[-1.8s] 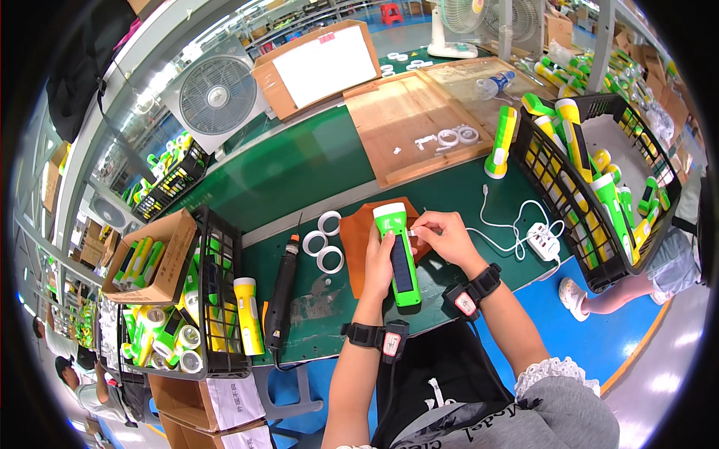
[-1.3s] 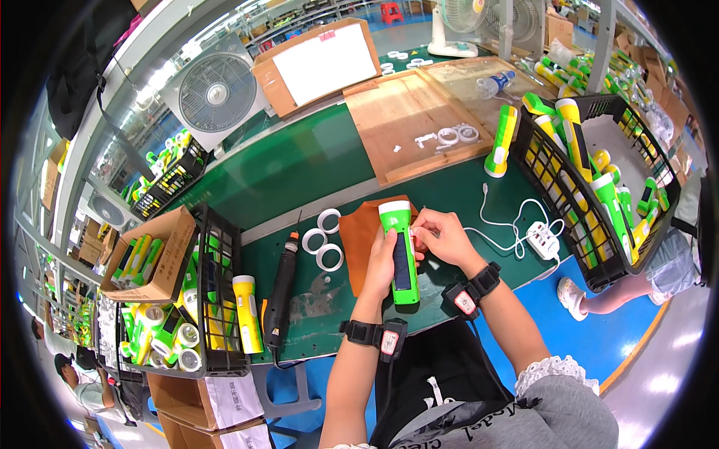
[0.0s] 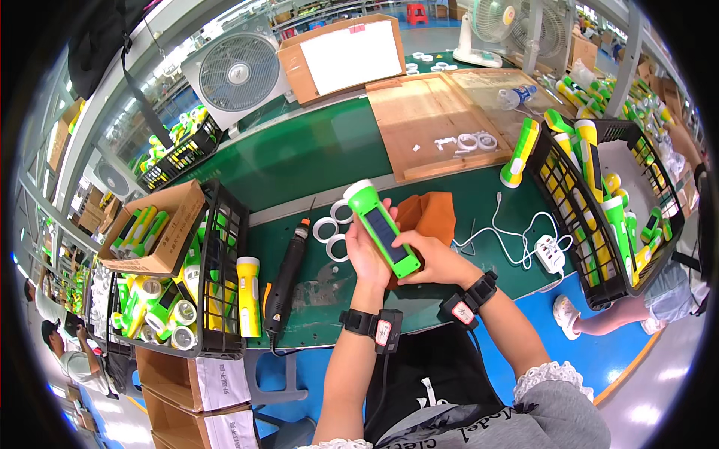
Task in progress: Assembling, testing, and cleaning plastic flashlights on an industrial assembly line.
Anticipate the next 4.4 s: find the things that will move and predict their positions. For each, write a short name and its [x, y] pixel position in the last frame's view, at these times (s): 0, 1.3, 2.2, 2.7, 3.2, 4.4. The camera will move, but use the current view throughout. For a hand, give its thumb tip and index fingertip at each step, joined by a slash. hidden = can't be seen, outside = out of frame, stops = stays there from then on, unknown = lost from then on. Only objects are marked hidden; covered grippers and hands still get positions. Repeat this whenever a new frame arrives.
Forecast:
green and yellow flashlight: [382, 229] [488, 231] [495, 237] [495, 252] [501, 267] [441, 280]
green and yellow flashlight: hidden hidden [155, 221] [106, 211] [290, 319] [378, 260]
left hand: [355, 218]/[371, 203] [163, 210]/[159, 202] [147, 243]/[134, 237] [89, 201]/[71, 192] [248, 296]/[271, 264] [349, 232]/[383, 229]
right hand: [402, 287]/[396, 246] [495, 254]/[486, 241] [513, 280]/[484, 237] [513, 300]/[486, 243] [528, 305]/[493, 255] [473, 283]/[479, 257]

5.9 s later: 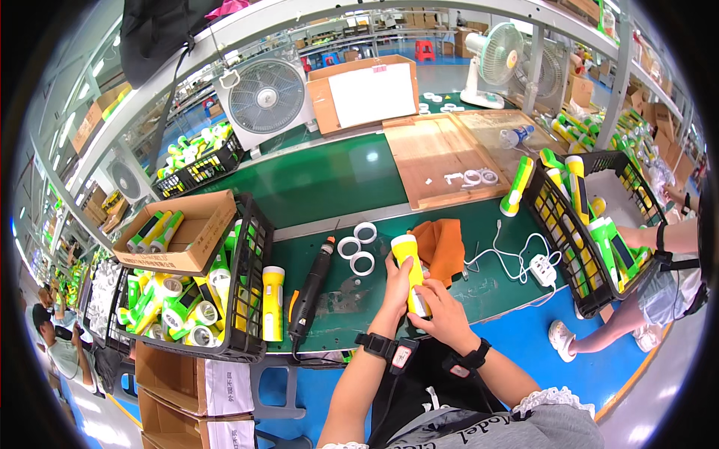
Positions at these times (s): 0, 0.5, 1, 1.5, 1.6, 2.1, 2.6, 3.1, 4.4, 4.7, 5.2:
green and yellow flashlight: [411, 275] [407, 271] [410, 270] [404, 269] [404, 268] [409, 272] [419, 265] [416, 266] [377, 257] [377, 257] [388, 254]
left hand: [409, 256]/[403, 250] [403, 248]/[398, 240] [408, 250]/[403, 240] [392, 248]/[408, 244] [392, 248]/[408, 244] [400, 249]/[414, 252] [421, 258]/[415, 243] [423, 260]/[404, 235] [366, 258]/[382, 241] [368, 254]/[386, 245] [391, 260]/[396, 239]
right hand: [412, 317]/[416, 289] [445, 323]/[441, 308] [441, 265]/[448, 263] [437, 251]/[432, 242] [439, 248]/[437, 242] [428, 254]/[426, 246] [431, 253]/[430, 247] [434, 251]/[432, 248] [453, 237]/[453, 230] [390, 308]/[409, 294] [391, 301]/[413, 295]

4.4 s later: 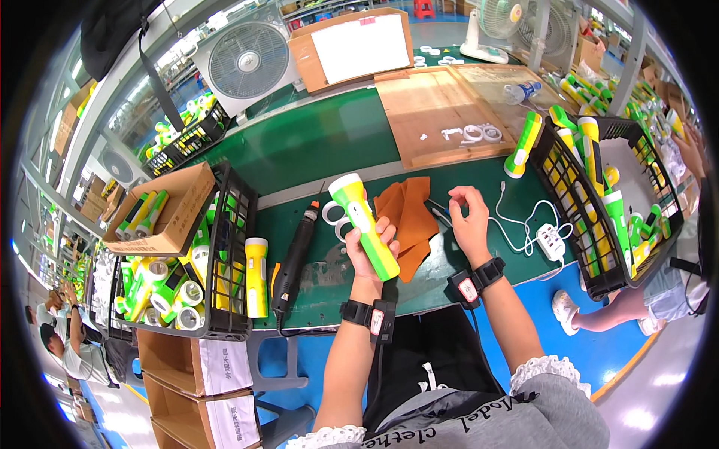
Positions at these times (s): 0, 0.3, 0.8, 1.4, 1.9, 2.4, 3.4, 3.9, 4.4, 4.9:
green and yellow flashlight: [365, 227] [366, 226] [377, 224] [370, 222] [386, 207] [426, 214] [630, 227] hidden hidden hidden
green and yellow flashlight: hidden hidden hidden hidden hidden hidden [163, 203] [133, 209] [397, 225] [408, 231]
left hand: [352, 229]/[371, 208] [355, 223]/[376, 213] [380, 230]/[387, 205] [355, 218]/[377, 201] [382, 220]/[386, 200] [425, 251]/[422, 216] [160, 230]/[144, 213] [128, 186]/[108, 175] [379, 201]/[384, 192] [404, 215]/[412, 210]
right hand: [451, 204]/[452, 196] [379, 284]/[401, 268] [381, 276]/[405, 269] [380, 275]/[383, 254] [399, 250]/[421, 248] [405, 247]/[413, 226] [628, 243]/[638, 239] [568, 257]/[576, 243] [408, 255]/[418, 226] [413, 270]/[421, 239]

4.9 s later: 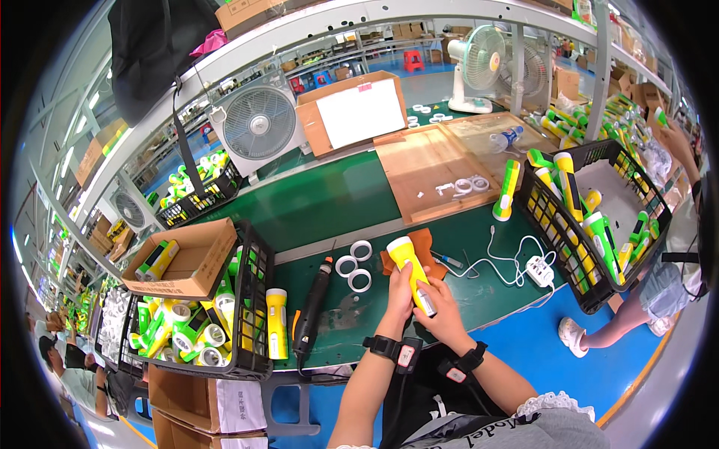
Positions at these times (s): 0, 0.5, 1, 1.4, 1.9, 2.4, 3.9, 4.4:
green and yellow flashlight: [412, 275] [415, 277] [411, 281] [410, 279] [413, 277] [419, 279] [419, 278] [201, 416]
white charging cable: [489, 259] [489, 259] [489, 259] [489, 259] [491, 261] [495, 265] [491, 278] [509, 263]
left hand: [407, 262]/[414, 257] [412, 259]/[417, 258] [405, 257]/[414, 260] [403, 256]/[409, 255] [410, 258]/[414, 256] [420, 267]/[417, 253] [430, 286]/[404, 247] [202, 410]/[193, 407]
right hand: [419, 308]/[424, 281] [410, 309]/[421, 288] [440, 320]/[428, 295] [431, 334]/[430, 282] [446, 271]/[448, 260] [449, 263]/[443, 251] [442, 267]/[439, 262] [460, 244]/[457, 241]

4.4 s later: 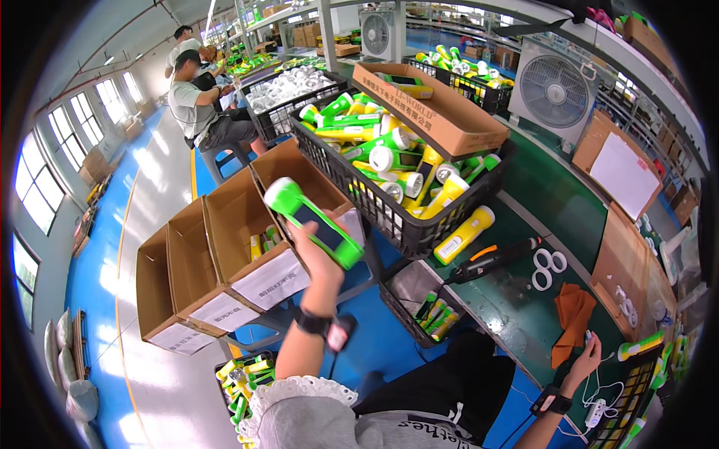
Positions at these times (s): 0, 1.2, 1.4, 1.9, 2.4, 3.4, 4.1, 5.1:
green and yellow flashlight: hidden [373, 147] [378, 136] [564, 315] [567, 309] [560, 320] [568, 302] [566, 318]
left hand: [326, 222]/[313, 210] [387, 177]/[380, 152] [395, 157]/[392, 125] [587, 297]/[581, 278] [575, 302]/[576, 292] [567, 307]/[565, 294] [578, 286]/[576, 274] [579, 312]/[582, 299]
right hand: [593, 337]/[592, 332] [579, 343]/[577, 340] [577, 342]/[578, 337] [561, 344]/[572, 330] [553, 337]/[572, 320] [541, 344]/[561, 334] [547, 345]/[578, 320] [576, 343]/[581, 338]

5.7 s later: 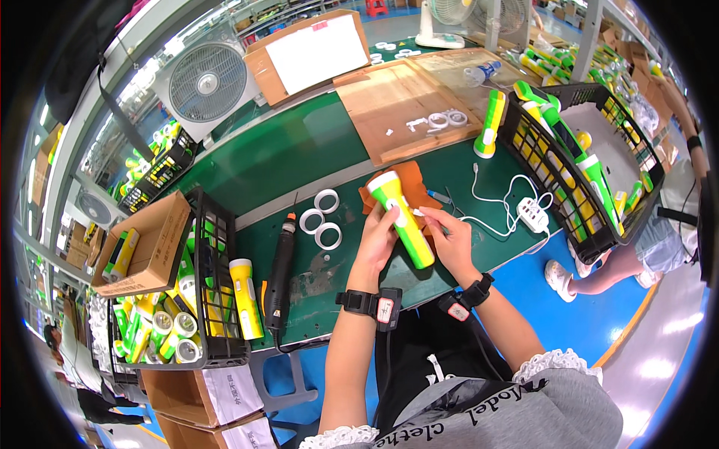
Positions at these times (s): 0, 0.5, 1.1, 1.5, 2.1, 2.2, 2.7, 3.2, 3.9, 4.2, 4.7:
green and yellow flashlight: [401, 219] [400, 236] [407, 238] [404, 235] [359, 222] [349, 222] [356, 219] [351, 215] [368, 211] [363, 215] [363, 214]
white charging cable: [485, 224] [485, 228] [488, 228] [487, 226] [472, 208] stops
left hand: [395, 206]/[398, 197] [394, 206]/[402, 207] [406, 214]/[405, 202] [407, 213]/[409, 203] [336, 203]/[361, 194] [326, 205]/[350, 197] [334, 203]/[356, 182] [326, 202]/[352, 197] [366, 222]/[373, 183] [365, 224]/[367, 186] [368, 224]/[365, 186]
right hand: [427, 220]/[423, 208] [427, 222]/[422, 214] [436, 219]/[429, 216] [434, 219]/[425, 215] [445, 269]/[449, 266] [449, 391]/[445, 393] outside [384, 346]/[391, 314] [376, 257]/[400, 248] [374, 260]/[396, 251] [373, 259]/[394, 248]

